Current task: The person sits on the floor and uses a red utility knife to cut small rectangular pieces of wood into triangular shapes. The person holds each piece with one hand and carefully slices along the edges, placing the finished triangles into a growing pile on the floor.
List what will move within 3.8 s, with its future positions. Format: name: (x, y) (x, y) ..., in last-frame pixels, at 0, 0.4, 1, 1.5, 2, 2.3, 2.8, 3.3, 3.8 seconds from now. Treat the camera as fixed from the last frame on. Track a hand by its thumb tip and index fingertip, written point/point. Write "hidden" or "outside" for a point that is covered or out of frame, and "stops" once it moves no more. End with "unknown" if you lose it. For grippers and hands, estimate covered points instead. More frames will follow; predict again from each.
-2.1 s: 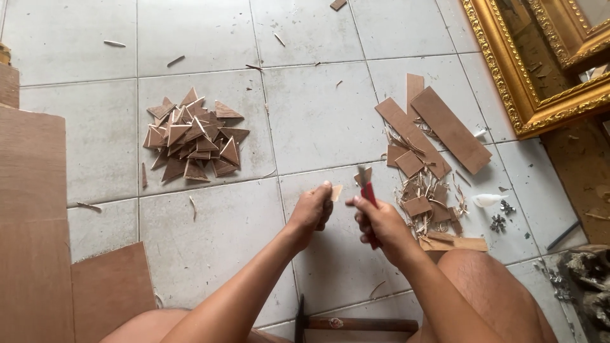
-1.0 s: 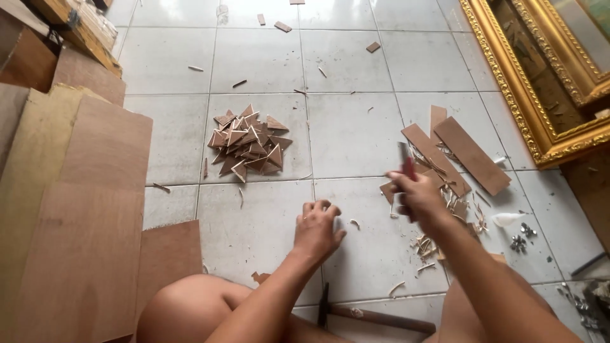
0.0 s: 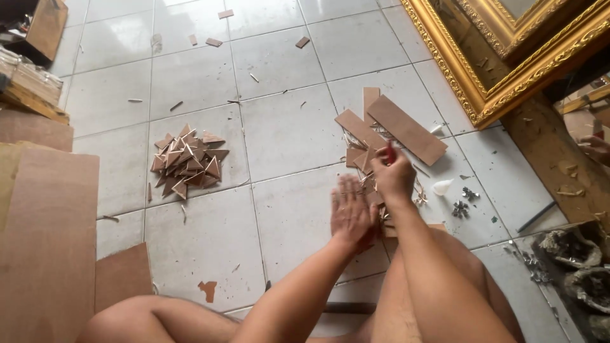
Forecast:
red utility knife: (391, 153) (341, 179) (305, 221) (301, 243) (284, 252) stops
small wooden triangle: (323, 190) (318, 191) (284, 229) (270, 236) stops
left hand: (375, 202)/(357, 178) (304, 234)/(296, 241) (285, 242)/(285, 241) (264, 242)/(272, 248) (262, 239)/(266, 246) stops
right hand: (373, 161)/(377, 156) (320, 190)/(326, 188) (287, 235)/(292, 232) (299, 252)/(302, 252) (287, 261)/(292, 258) stops

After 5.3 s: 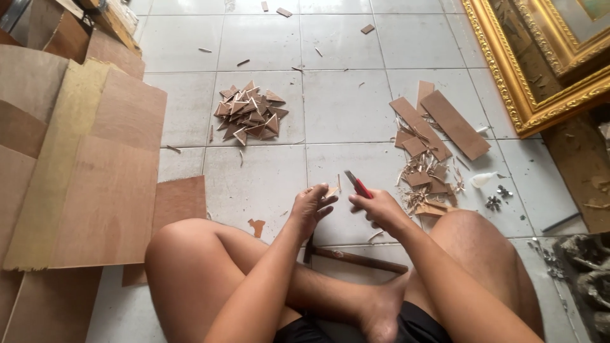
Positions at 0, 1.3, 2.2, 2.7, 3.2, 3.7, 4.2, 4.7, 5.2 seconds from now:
red utility knife: (360, 188) (348, 186) (335, 202) (331, 203) (329, 203) (324, 198) (347, 194) (309, 142) (391, 151)
small wooden triangle: (330, 191) (321, 189) (308, 193) (311, 193) (311, 193) (312, 193) (308, 186) (291, 145) hidden
left hand: (331, 185)/(327, 189) (324, 188)/(321, 192) (303, 193)/(311, 197) (306, 195)/(313, 200) (307, 194)/(314, 199) (306, 192)/(314, 198) (301, 183)/(311, 194) (274, 181)/(294, 192) (309, 185)/(311, 188)
right hand: (349, 197)/(352, 204) (333, 193)/(335, 196) (328, 195)/(343, 218) (325, 200)/(340, 217) (324, 198)/(338, 217) (319, 193)/(333, 211) (337, 197)/(338, 209) (292, 140)/(295, 151) (380, 161)/(380, 161)

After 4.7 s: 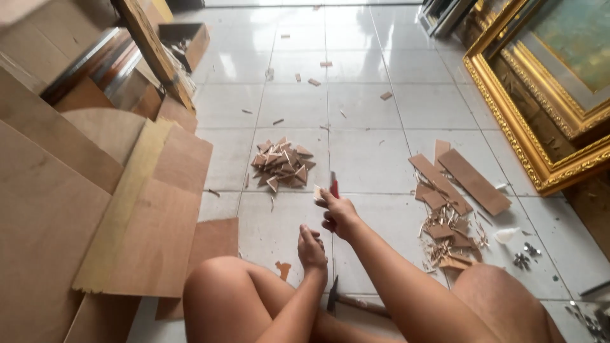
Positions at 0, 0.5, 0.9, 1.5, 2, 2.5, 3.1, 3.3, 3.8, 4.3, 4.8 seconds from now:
red utility knife: (335, 191) (411, 202) (456, 214) (467, 198) (432, 202) (376, 209) (361, 212) (361, 213) (360, 213) (361, 220) (370, 244)
small plywood piece: (434, 200) (434, 200) (434, 200) (438, 196) (367, 205) (358, 214) stops
left hand: (301, 225)/(318, 236) (334, 230)/(335, 233) (365, 230)/(338, 216) (436, 211)/(433, 187) (364, 206)/(359, 198) (347, 223)/(354, 213) (354, 218)/(349, 216) stops
right hand: (320, 188)/(321, 198) (400, 211)/(401, 211) (446, 231)/(454, 227) (459, 203)/(458, 203) (425, 207)/(423, 207) (377, 217)/(376, 222) (363, 221)/(368, 223) (363, 222)/(368, 224) (364, 223)/(368, 224) (364, 231)/(369, 232) (372, 255)/(377, 255)

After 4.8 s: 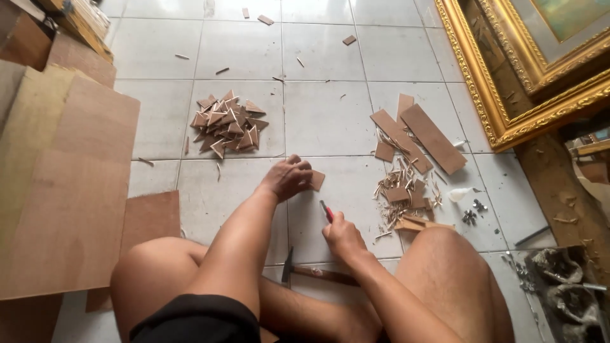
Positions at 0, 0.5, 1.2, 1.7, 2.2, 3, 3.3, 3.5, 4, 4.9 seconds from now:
red utility knife: (329, 213) (342, 196) (330, 188) (326, 187) (327, 191) (327, 198) (323, 205) (325, 212) (320, 205) (341, 194)
small plywood piece: (315, 180) (318, 183) (323, 187) (321, 187) (324, 188) (303, 200) (306, 230) (314, 234) (310, 222) (316, 207)
left hand: (313, 184)/(305, 182) (310, 188)/(312, 178) (314, 194)/(313, 195) (319, 195)/(313, 192) (320, 194)/(311, 190) (302, 199)/(295, 200) (301, 213)/(308, 227) (315, 230)/(317, 224) (304, 222)/(310, 213) (310, 201)/(309, 203)
right hand: (331, 225)/(336, 224) (341, 206)/(344, 207) (329, 197)/(335, 199) (327, 196)/(333, 198) (327, 203)/(333, 205) (319, 216)/(322, 212) (312, 220)/(317, 213) (314, 227)/(318, 223) (311, 221)/(317, 219) (321, 204)/(325, 202)

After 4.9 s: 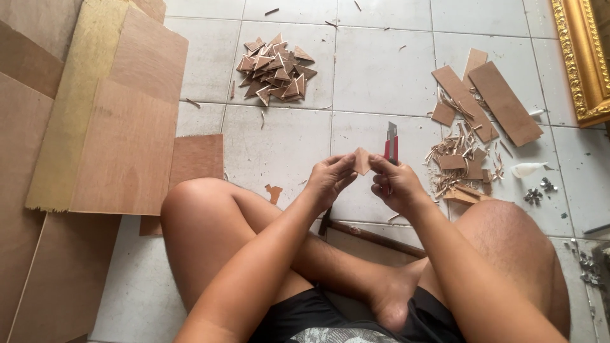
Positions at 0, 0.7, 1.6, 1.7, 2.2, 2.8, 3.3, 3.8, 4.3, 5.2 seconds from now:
red utility knife: (391, 150) (378, 156) (390, 152) (386, 151) (366, 163) (359, 165) (374, 183) (383, 156) (377, 153) (361, 169)
small plywood piece: (361, 161) (359, 173) (359, 164) (358, 165) (355, 162) (355, 160) (354, 162) (339, 166) (350, 172) (335, 156)
small wooden triangle: hidden hidden hidden hidden hidden hidden hidden (363, 156) (388, 153) (388, 153)
left hand: (355, 155)/(354, 157) (355, 171)/(354, 169) (353, 161)/(351, 158) (351, 166)/(349, 162) (341, 175)/(347, 173) (346, 167)/(344, 164) (347, 168)/(340, 168) (334, 151)/(330, 153) (354, 154)/(344, 158) (330, 159)/(334, 165)
right hand: (368, 158)/(371, 157) (364, 168)/(368, 167) (364, 160)/(370, 164) (367, 159)/(371, 161) (365, 172)/(371, 174) (359, 178)/(365, 179) (374, 195)/(380, 198) (370, 157)/(369, 158) (360, 163)/(363, 162) (362, 178)/(364, 183)

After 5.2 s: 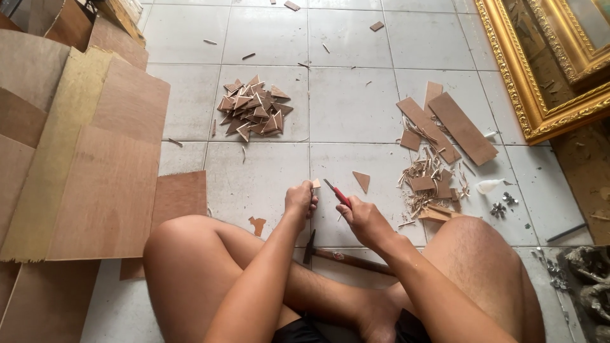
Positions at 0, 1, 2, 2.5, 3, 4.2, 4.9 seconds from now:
red utility knife: (340, 196) (336, 200) (359, 179) (355, 182) (338, 201) (336, 200) (333, 200)
small plywood piece: (315, 185) (316, 185) (313, 182) (327, 190) (312, 187) stops
left hand: (311, 188)/(315, 194) (309, 188)/(314, 195) (324, 191)/(320, 187) (333, 192)/(328, 197) (307, 188)/(311, 192) stops
right hand: (342, 205)/(345, 209) (336, 202)/(345, 214) (349, 182)/(349, 193) (338, 192)/(343, 200) (333, 197)/(339, 218) stops

